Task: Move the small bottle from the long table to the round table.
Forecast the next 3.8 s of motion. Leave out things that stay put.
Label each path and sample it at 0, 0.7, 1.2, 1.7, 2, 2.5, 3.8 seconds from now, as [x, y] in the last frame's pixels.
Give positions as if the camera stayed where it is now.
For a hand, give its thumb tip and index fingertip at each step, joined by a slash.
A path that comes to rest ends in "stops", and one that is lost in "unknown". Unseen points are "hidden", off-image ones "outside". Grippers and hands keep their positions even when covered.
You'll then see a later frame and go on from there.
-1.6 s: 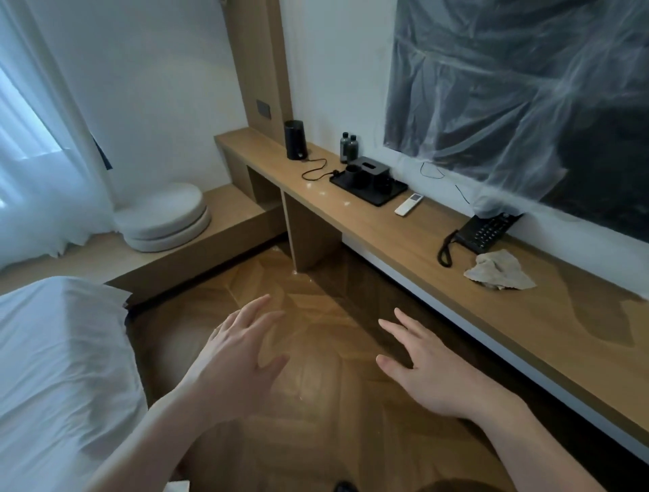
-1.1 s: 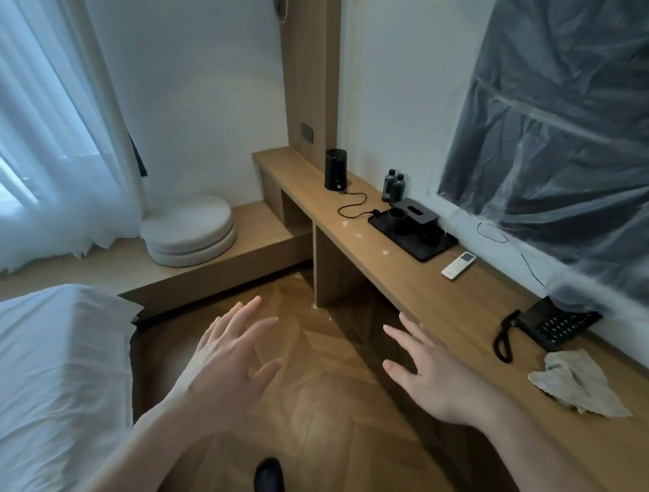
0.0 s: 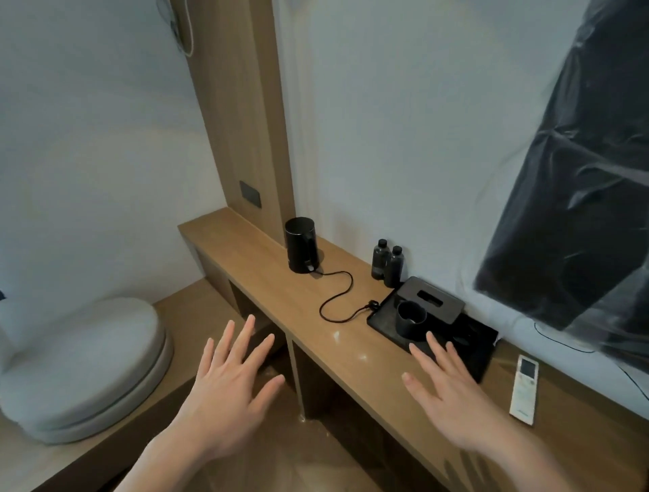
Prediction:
small dark bottle: [380, 260] [380, 260] [380, 260] [384, 260] [373, 260] [344, 233] outside
small dark bottle: [393, 267] [393, 267] [393, 267] [392, 264] [387, 267] [369, 243] outside
left hand: [284, 369]/[276, 327] [333, 251]/[331, 236] [364, 243]/[370, 232] [373, 251]/[385, 246] [365, 250]/[372, 246] [341, 218]/[348, 209] outside
right hand: [401, 371]/[408, 339] [388, 273]/[398, 258] [383, 253]/[397, 243] [388, 257]/[396, 247] [386, 255]/[388, 251] [371, 225]/[375, 216] outside

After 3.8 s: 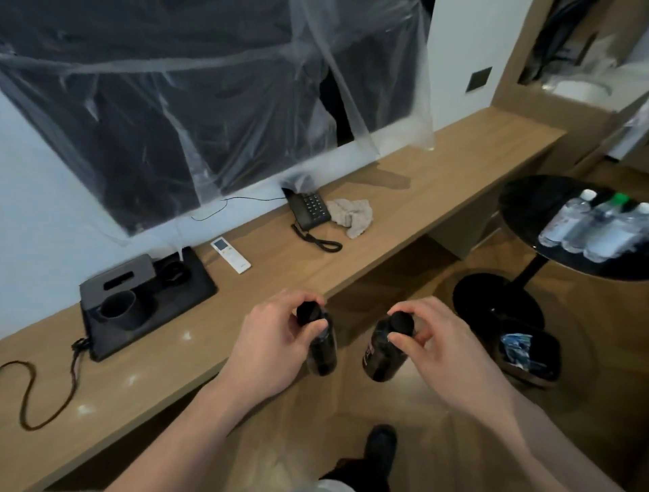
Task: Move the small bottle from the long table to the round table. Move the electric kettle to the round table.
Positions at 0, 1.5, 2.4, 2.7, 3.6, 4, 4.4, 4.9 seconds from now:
small dark bottle: [317, 340] [646, 279] outside outside outside outside outside hidden
small dark bottle: [386, 348] outside outside outside outside outside outside hidden
left hand: [324, 319]/[327, 301] outside outside outside outside outside outside outside
right hand: [391, 336]/[387, 315] outside outside outside outside outside outside outside

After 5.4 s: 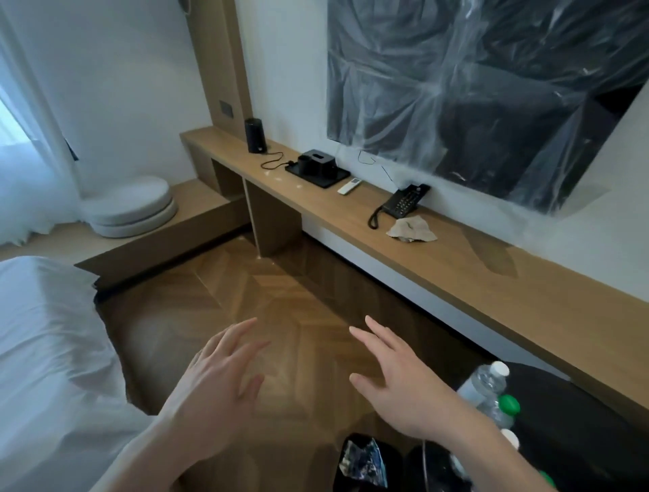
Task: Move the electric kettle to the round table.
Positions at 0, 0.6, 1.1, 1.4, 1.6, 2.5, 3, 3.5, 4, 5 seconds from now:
black electric kettle: [256, 135] [256, 135] [256, 135] [256, 135] [256, 135] [256, 135] [256, 135] [256, 134] [264, 127] [277, 117]
left hand: [259, 376]/[271, 338] [239, 249]/[243, 222] [222, 196]/[222, 177] [198, 168]/[197, 153] [199, 155]/[200, 143] [207, 124]/[207, 117] [221, 121]/[224, 117] [231, 119]/[236, 116] [241, 134]/[245, 134] [256, 150]/[254, 150]
right hand: [345, 372]/[346, 321] [304, 256]/[310, 233] [278, 194]/[282, 180] [252, 164]/[256, 153] [240, 152]/[245, 144] [241, 121]/[246, 118] [247, 118]/[255, 116] [251, 125]/[255, 125] [257, 118]/[257, 120] [267, 108]/[266, 110]

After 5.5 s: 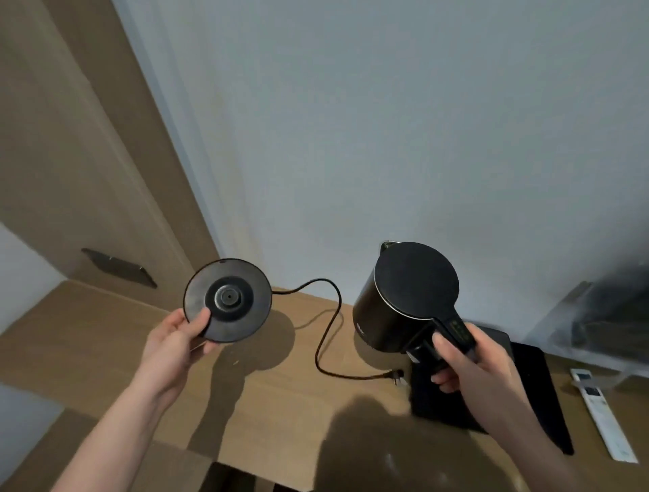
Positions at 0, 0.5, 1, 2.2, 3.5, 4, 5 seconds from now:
black electric kettle: [406, 298] [420, 309] outside hidden hidden hidden hidden
round kettle base with cord: [228, 299] [62, 371] hidden hidden hidden hidden hidden
left hand: [211, 313]/[215, 308] [3, 418]/[40, 372] unknown
right hand: [434, 336]/[431, 339] [490, 384]/[490, 398] outside unknown

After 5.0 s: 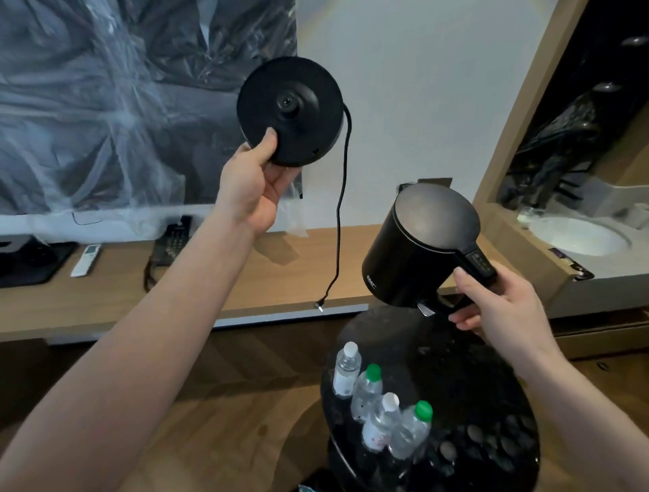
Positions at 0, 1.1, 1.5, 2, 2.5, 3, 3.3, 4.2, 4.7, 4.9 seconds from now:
black electric kettle: [422, 246] [537, 280] [514, 277] [487, 294] [469, 314] [453, 341] [448, 353] [445, 369] [451, 366] [451, 366]
round kettle base with cord: [290, 111] [412, 294] [402, 323] [408, 371] [423, 386] [435, 399] hidden hidden hidden hidden
left hand: [275, 135]/[276, 135] [402, 301]/[387, 301] [393, 326]/[372, 333] [402, 373]/[371, 381] [418, 397]/[399, 394] [404, 375]/[401, 379] [408, 338]/[408, 351] [434, 372]/[390, 366] [470, 370]/[452, 345] [436, 405]/[416, 374]
right hand: [458, 268]/[455, 266] [562, 294]/[561, 300] [538, 291]/[538, 297] [512, 303]/[512, 307] [493, 319]/[489, 318] [479, 348]/[477, 347] [477, 361]/[470, 360] [479, 377]/[482, 375] [490, 369]/[472, 345] [485, 377]/[453, 344]

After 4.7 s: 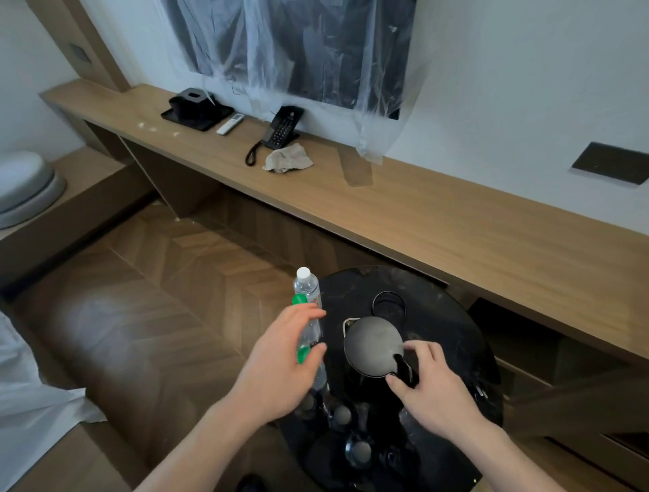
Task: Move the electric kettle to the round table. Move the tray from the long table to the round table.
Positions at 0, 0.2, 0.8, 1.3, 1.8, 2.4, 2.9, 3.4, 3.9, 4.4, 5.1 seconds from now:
left hand: [322, 344]/[326, 312] [236, 330]/[241, 297] outside outside outside outside [51, 110]/[55, 97] [92, 95]/[95, 83] [139, 96]/[145, 92] [161, 108]/[165, 110] [166, 116]/[171, 117]
right hand: [385, 375]/[400, 346] [314, 355]/[325, 311] [58, 337]/[87, 281] [54, 254]/[81, 220] [45, 176]/[63, 158] [48, 143]/[74, 131] [100, 115]/[121, 109] [136, 105]/[156, 99] [168, 111]/[189, 113] [194, 119]/[210, 124] [208, 125]/[213, 127]

